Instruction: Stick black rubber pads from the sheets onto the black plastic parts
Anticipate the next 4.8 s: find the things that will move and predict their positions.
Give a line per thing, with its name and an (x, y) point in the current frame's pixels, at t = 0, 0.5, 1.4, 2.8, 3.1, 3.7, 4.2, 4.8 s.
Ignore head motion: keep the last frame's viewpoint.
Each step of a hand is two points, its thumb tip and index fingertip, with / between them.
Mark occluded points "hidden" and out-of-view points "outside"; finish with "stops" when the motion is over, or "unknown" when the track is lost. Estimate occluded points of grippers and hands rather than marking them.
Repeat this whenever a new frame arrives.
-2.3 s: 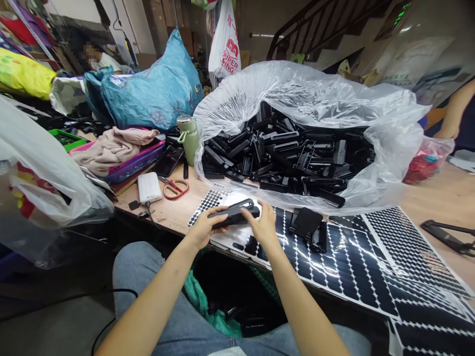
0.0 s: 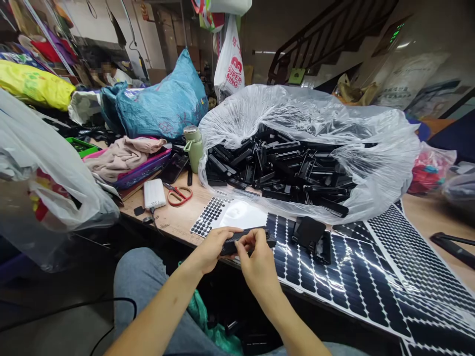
black plastic part: (245, 241) (243, 242) (251, 224) (253, 242) (253, 242) (253, 242) (247, 255) hidden
black plastic part: hidden hidden (268, 211) (193, 217) (206, 226) (223, 231) (220, 223) (212, 221)
left hand: (235, 233)/(244, 229) (231, 235)/(238, 231) (249, 238)/(251, 221) (178, 215)/(185, 210) (195, 221)/(200, 217) (215, 226)/(219, 223) (205, 218)/(207, 216) (199, 218)/(200, 216)
right hand: (238, 241)/(245, 242) (265, 224)/(265, 223) (281, 212)/(291, 208) (220, 216)/(219, 216) (223, 217)/(222, 221) (236, 227)/(233, 229) (250, 249)/(245, 246) (257, 243)/(261, 244)

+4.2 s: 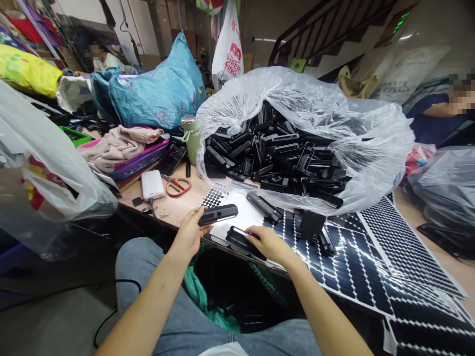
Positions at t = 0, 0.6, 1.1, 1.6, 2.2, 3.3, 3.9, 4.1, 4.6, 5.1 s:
black plastic part: (218, 214) (211, 211) (226, 226) (226, 225) (227, 226) (234, 235) (238, 238) (242, 252) hidden hidden
black plastic part: (260, 206) (260, 206) (260, 206) (260, 206) (260, 206) (260, 206) (260, 206) (259, 204) (227, 258) (223, 261)
left hand: (204, 208)/(206, 207) (198, 208)/(199, 206) (217, 221)/(218, 221) (216, 221)/(218, 221) (216, 221)/(218, 221) (232, 228)/(237, 226) (229, 230)/(234, 228) (231, 244)/(238, 242) (220, 238)/(223, 236) (222, 271)/(223, 256)
right hand: (248, 238)/(243, 235) (254, 233)/(258, 234) (257, 237)/(259, 237) (256, 237)/(259, 236) (259, 236)/(257, 237) (244, 235)/(242, 240) (248, 227)/(253, 226) (259, 213)/(266, 204) (230, 239)/(225, 225) (215, 218)/(213, 220)

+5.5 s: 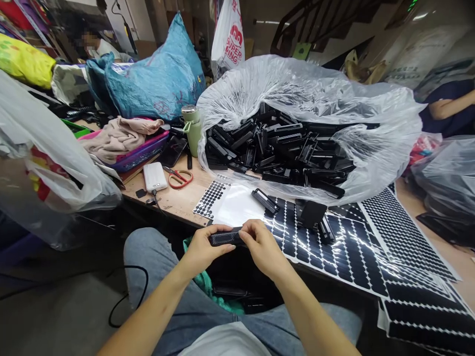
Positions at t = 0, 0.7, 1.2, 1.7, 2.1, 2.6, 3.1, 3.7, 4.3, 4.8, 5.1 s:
black plastic part: (226, 237) (224, 229) (220, 222) (228, 226) (234, 231) (239, 232) (246, 232) hidden hidden hidden hidden
black plastic part: (266, 202) (266, 202) (266, 202) (266, 202) (266, 202) (266, 202) (266, 202) (258, 206) (174, 211) (220, 216) (226, 218)
left hand: (234, 247)/(232, 230) (226, 237)/(222, 224) (221, 230)/(216, 218) (229, 235)/(227, 221) (242, 239)/(240, 224) (247, 242)/(245, 225) (250, 240)/(248, 225) (245, 266)/(242, 237) (171, 213)/(168, 205) (222, 222)/(219, 208) (230, 225)/(227, 210)
right hand: (244, 233)/(242, 238) (260, 227)/(260, 226) (258, 231)/(260, 229) (248, 226)/(253, 223) (243, 229)/(251, 225) (248, 232)/(254, 232) (251, 234)/(254, 235) (265, 213)/(261, 210) (213, 215)/(212, 217) (233, 212)/(233, 217) (240, 214)/(240, 216)

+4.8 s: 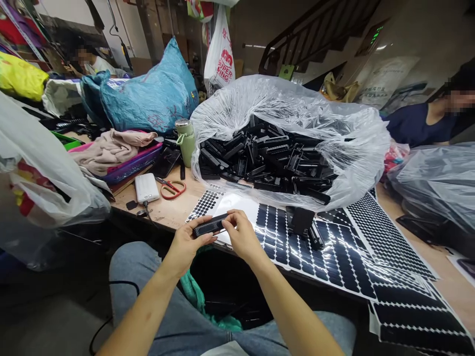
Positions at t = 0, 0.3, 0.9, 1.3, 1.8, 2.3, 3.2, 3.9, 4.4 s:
black plastic part: (212, 225) (219, 228) (225, 228) (235, 232) (241, 233) (244, 234) (248, 236) hidden hidden
black plastic part: (315, 235) (315, 235) (315, 235) (315, 235) (315, 235) (315, 235) (315, 235) (318, 226) (258, 246)
left hand: (214, 232)/(211, 217) (222, 234)/(219, 219) (225, 233)/(221, 221) (235, 242)/(231, 223) (244, 243)/(241, 223) (246, 244)/(244, 224) (247, 246)/(244, 226) (238, 293)/(253, 273) (239, 247)/(234, 220)
right hand: (225, 221)/(225, 226) (232, 223)/(232, 225) (250, 242)/(249, 242) (241, 235)/(251, 233) (242, 235)/(253, 233) (246, 236)/(256, 236) (246, 239)/(251, 240) (316, 220)/(318, 214) (271, 246)/(267, 239)

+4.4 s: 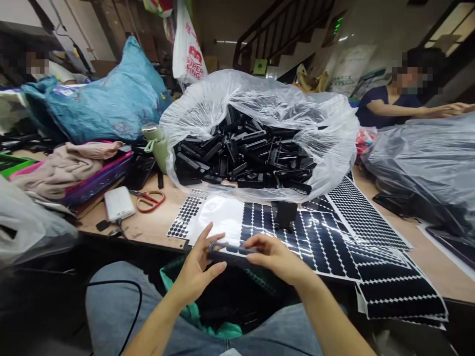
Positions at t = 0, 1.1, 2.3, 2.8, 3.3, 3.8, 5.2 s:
black plastic part: (241, 252) (151, 309) (194, 266) (213, 276) (223, 282) (231, 292) (235, 298)
small black rubber pad: hidden hidden (199, 230) (214, 234) (225, 237) (228, 244) (235, 247)
left hand: (221, 257)/(215, 228) (172, 262)/(181, 242) (195, 231)/(201, 233) (212, 235)/(217, 243) (222, 243)/(227, 238) (229, 247)/(236, 240) (235, 251)/(242, 258)
right hand: (253, 251)/(250, 243) (187, 236)/(188, 238) (200, 229)/(201, 234) (221, 239)/(215, 235) (230, 240)/(229, 243) (234, 250)/(228, 245) (241, 250)/(235, 249)

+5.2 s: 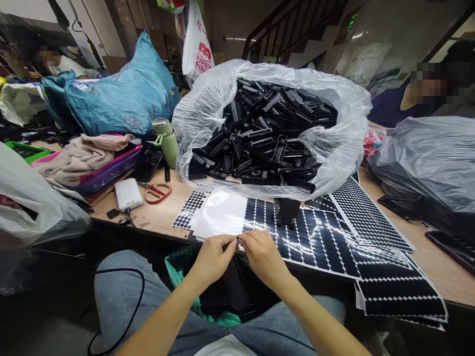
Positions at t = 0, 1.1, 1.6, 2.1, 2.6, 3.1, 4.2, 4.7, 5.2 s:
black plastic part: (236, 282) (241, 285) (239, 283) (232, 293) (219, 288) (226, 241) (234, 235) (217, 223) (222, 230)
small black rubber pad: (237, 237) (238, 236) (237, 236) (237, 234) (238, 238) (209, 212) (223, 213) (202, 210) (209, 214)
left hand: (237, 240)/(244, 248) (237, 243)/(238, 234) (235, 237)/(241, 244) (234, 237)/(239, 245) (237, 235)/(236, 252) (214, 213)/(212, 215) (237, 228)/(226, 213) (215, 221)/(206, 209) (216, 227)/(212, 213)
right hand: (243, 241)/(237, 240) (241, 240)/(235, 244) (239, 238)/(237, 244) (244, 242)/(238, 235) (241, 237)/(241, 238) (251, 238)/(250, 243) (249, 229)/(248, 235) (243, 236)/(244, 235) (243, 234)/(242, 239)

